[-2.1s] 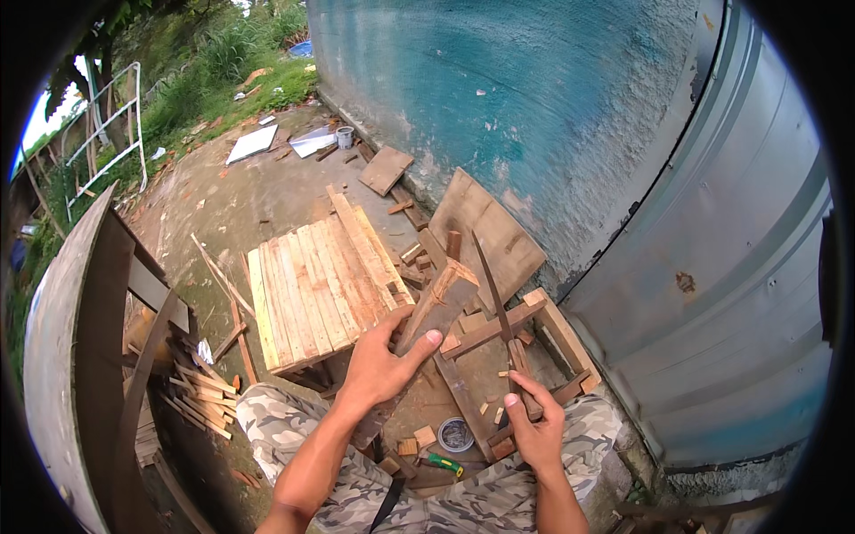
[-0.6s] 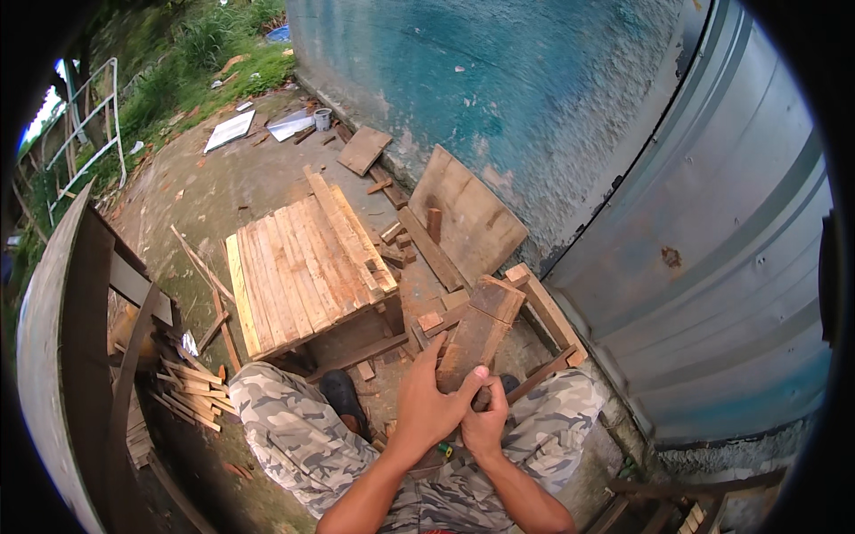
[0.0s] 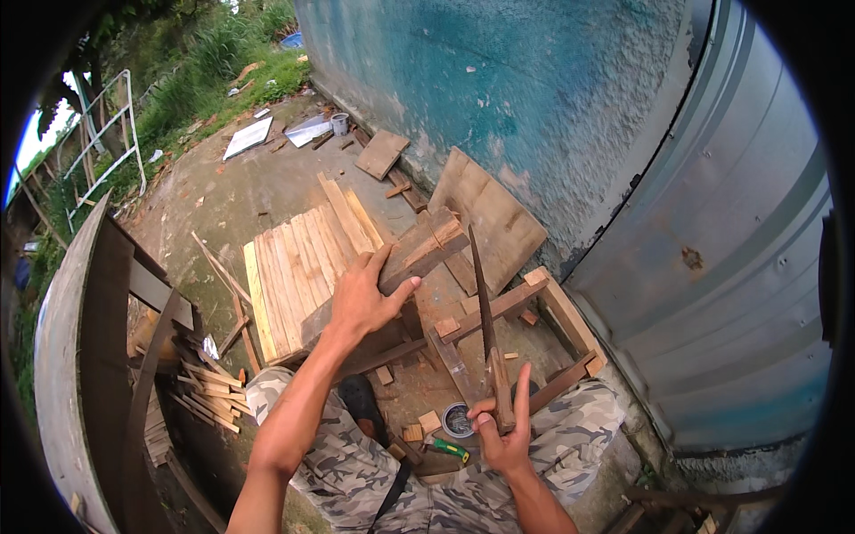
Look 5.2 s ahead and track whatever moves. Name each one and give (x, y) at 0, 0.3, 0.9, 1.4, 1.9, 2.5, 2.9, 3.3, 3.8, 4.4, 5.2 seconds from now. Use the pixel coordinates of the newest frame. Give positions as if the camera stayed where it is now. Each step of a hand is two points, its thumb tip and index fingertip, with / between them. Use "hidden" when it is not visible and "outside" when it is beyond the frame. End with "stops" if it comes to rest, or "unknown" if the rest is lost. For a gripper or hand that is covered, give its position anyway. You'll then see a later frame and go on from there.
dark wooden plank: (387, 276) (352, 270) (356, 268) (358, 266) (365, 260) (363, 262) (358, 259) (362, 259) (359, 256) (354, 258) (352, 264)
hand saw with wooden handle: (488, 327) (471, 326) (439, 323) (392, 242) (383, 221) (395, 244) (385, 227) (407, 299) (419, 320) (411, 316) (383, 221)
left hand: (414, 281)/(386, 247) (377, 267)/(359, 240) (374, 233)/(351, 264) (373, 243)/(347, 274) (368, 237)/(344, 270) (367, 239)/(341, 271) (367, 238)/(343, 265) (364, 242)/(338, 269) (360, 237)/(334, 263) stops
right hand: (485, 413)/(519, 367) (486, 426)/(508, 378) (476, 419)/(480, 371) (400, 273)/(410, 242) (399, 280)/(406, 245) (410, 315)/(416, 274) (393, 293)/(402, 250) (425, 402)/(428, 351) (450, 423)/(449, 379) (439, 420)/(443, 373) (385, 283)/(396, 237)

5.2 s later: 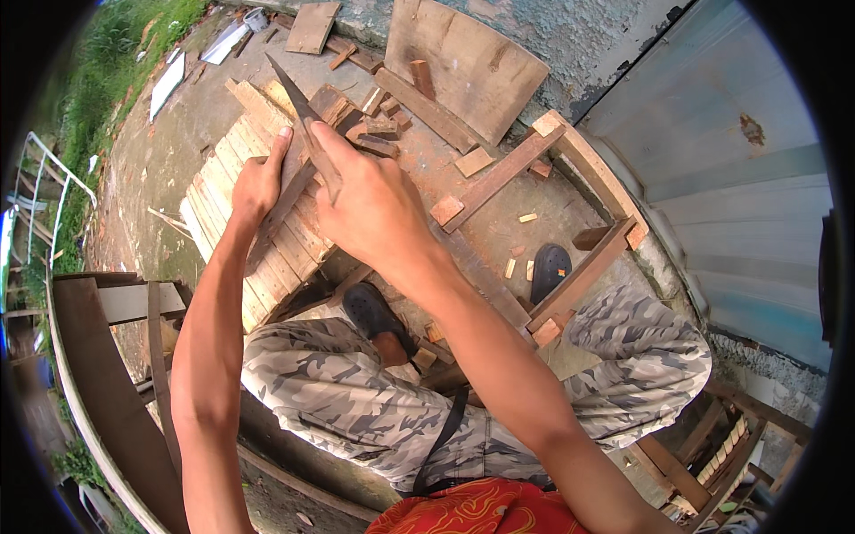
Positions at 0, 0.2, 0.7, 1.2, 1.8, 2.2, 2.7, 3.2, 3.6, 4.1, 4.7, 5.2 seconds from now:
dark wooden plank: (297, 171) (304, 163) (296, 150) (295, 178) (279, 181) (272, 171) (259, 160) (266, 162) (268, 163) (271, 168) (265, 166) (262, 174)
hand saw with wooden handle: (301, 107) (397, 276) (441, 250) (491, 268) (503, 276) (510, 265) (504, 263) (492, 259) (488, 261) (488, 265) (485, 262) (492, 263)
left hand: (290, 133)/(278, 176) (293, 133)/(280, 176) (289, 123)/(281, 171) (327, 173)/(283, 170) (299, 161)/(264, 155) (294, 172)/(264, 155) (254, 153)/(252, 149) (257, 156)/(262, 151) (261, 159)/(262, 151) (261, 162)/(262, 149) (258, 156)/(258, 150) (274, 171)/(255, 156)
right hand: (336, 196)/(330, 122) (497, 415)/(495, 367) (559, 397)/(570, 344) (561, 384)/(578, 337) (566, 384)/(583, 341) (564, 370)/(579, 330) (556, 365)/(570, 324) (552, 362)/(566, 321) (549, 361)/(560, 320) (547, 363)/(560, 323) (541, 359)/(555, 318) (541, 361)/(548, 319)

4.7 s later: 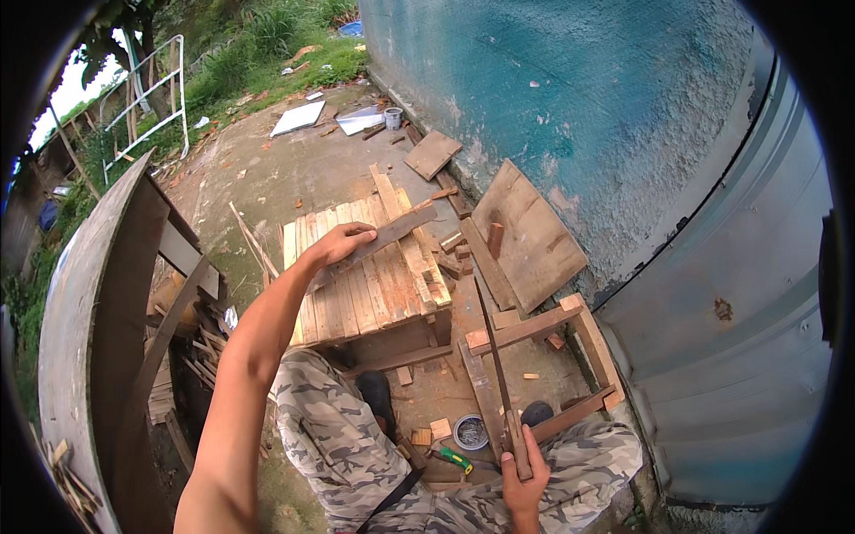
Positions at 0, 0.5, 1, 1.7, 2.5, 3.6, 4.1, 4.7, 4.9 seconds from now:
dark wooden plank: (373, 244) (369, 248) (345, 278) (323, 345) (340, 366) (348, 358) (323, 335) (317, 248) (320, 248)
hand saw with wooden handle: (497, 363) (499, 367) (501, 395) (401, 378) (414, 367) stops
hammer with green and yellow handle: (450, 457) (450, 457) (450, 457) (450, 457) (454, 457) (440, 453) (403, 416) (412, 394) (406, 398)
rusty machete: hidden hidden hidden hidden hidden hidden (454, 451) (438, 437) (428, 435)
left hand: (375, 235)/(372, 230) (381, 251)/(368, 232) (352, 262)/(339, 265) (301, 319)/(317, 319) (324, 345)/(340, 352) (347, 347)/(349, 348) (319, 320)/(319, 315) (335, 247)/(317, 238) (345, 245)/(310, 230)
right hand: (508, 454)/(528, 426) (508, 456)/(523, 428) (519, 459)/(530, 430) (424, 429)/(409, 402) (454, 471)/(458, 469) (461, 471)/(459, 464) (435, 435)/(433, 427) (439, 416)/(442, 412) (427, 424)/(426, 425)

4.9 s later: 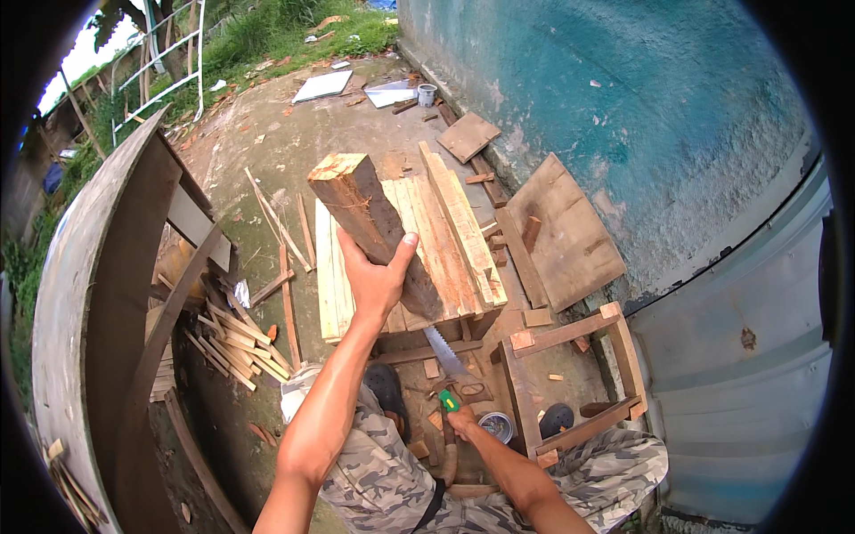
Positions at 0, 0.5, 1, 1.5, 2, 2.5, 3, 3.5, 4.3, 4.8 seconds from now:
dark wooden plank: (378, 234) (386, 226) (391, 230) (444, 228) (445, 218) (443, 232) (444, 232) (440, 233) (439, 233) (451, 237)
hammer with green and yellow handle: (449, 400) (448, 399) (419, 387) stops
rusty machete: (448, 430) (445, 434) (448, 428) (504, 422) (566, 332) (472, 206) (466, 206) (464, 203) (462, 201) (474, 211)
left hand: (412, 234)/(365, 211) (423, 232)/(377, 213) (422, 234)/(380, 216) (475, 234)/(422, 201) (446, 225)/(433, 205) (440, 232)/(437, 212) (448, 241)/(440, 214) (448, 243)/(437, 213) (447, 244)/(437, 211) (430, 236)/(443, 212)
right hand: (448, 419)/(446, 419) (447, 409)/(440, 416) (435, 433)/(434, 437) (507, 457)/(505, 450) (542, 408)/(544, 366) (458, 289)/(479, 229) (457, 287)/(483, 220) (462, 287)/(476, 229) (459, 282)/(473, 227) (473, 288)/(478, 248)

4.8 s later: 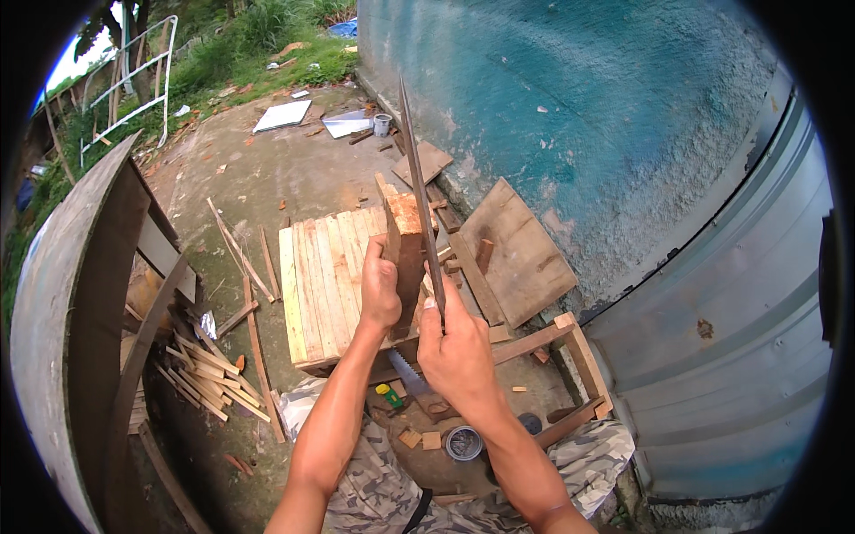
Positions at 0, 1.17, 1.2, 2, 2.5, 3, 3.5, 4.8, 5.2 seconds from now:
rusty machete: (427, 238) (412, 249) (412, 248) (410, 242) (416, 239) (511, 232) (473, 208) (413, 243) (420, 245)
left hand: (389, 262)/(400, 240) (375, 267)/(392, 248) (376, 268)/(393, 248) (376, 260)/(393, 242) (381, 261)/(397, 243) (391, 266)/(403, 243) (383, 267)/(411, 243) (366, 253)/(393, 235) (380, 254)/(403, 240)
right hand: (430, 305)/(432, 270) (417, 310)/(416, 273) (417, 309)/(416, 272) (416, 304)/(415, 269) (426, 301)/(425, 265) (465, 262)/(487, 235) (435, 239)/(450, 213) (417, 302)/(428, 252) (429, 310)/(435, 266)

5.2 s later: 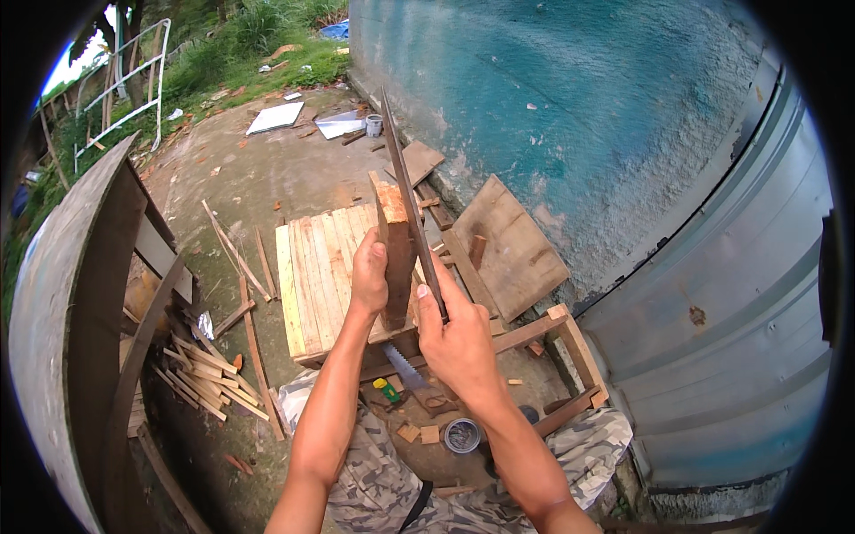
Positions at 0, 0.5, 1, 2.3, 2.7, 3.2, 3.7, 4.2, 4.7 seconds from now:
dark wooden plank: (395, 256) (398, 258) (396, 254) (385, 255) (386, 258) (392, 242) (386, 246) (377, 237) (377, 242)
hammer with green and yellow handle: (387, 391) (387, 391) (387, 391) (387, 391) (387, 391) (387, 391) (387, 391) (377, 386) (407, 426)
rusty machete: (415, 234) (424, 242) (419, 230) (395, 221) (402, 226) (406, 222) (370, 224) (359, 216) (358, 230)
left hand: (377, 244)/(398, 232) (365, 229)/(403, 236) (363, 231)/(400, 240) (356, 235)/(390, 250) (350, 227)/(381, 237) (352, 285)/(359, 281) (363, 306)/(389, 302) (353, 299)/(384, 297) (346, 311)/(381, 315)
right hand: (425, 295)/(430, 254) (431, 302)/(428, 294) (426, 289)/(430, 303) (402, 282)/(404, 291) (409, 282)/(411, 293) (399, 267)/(401, 269) (436, 327)/(431, 330) (374, 398)/(380, 375) (406, 422)/(408, 423)

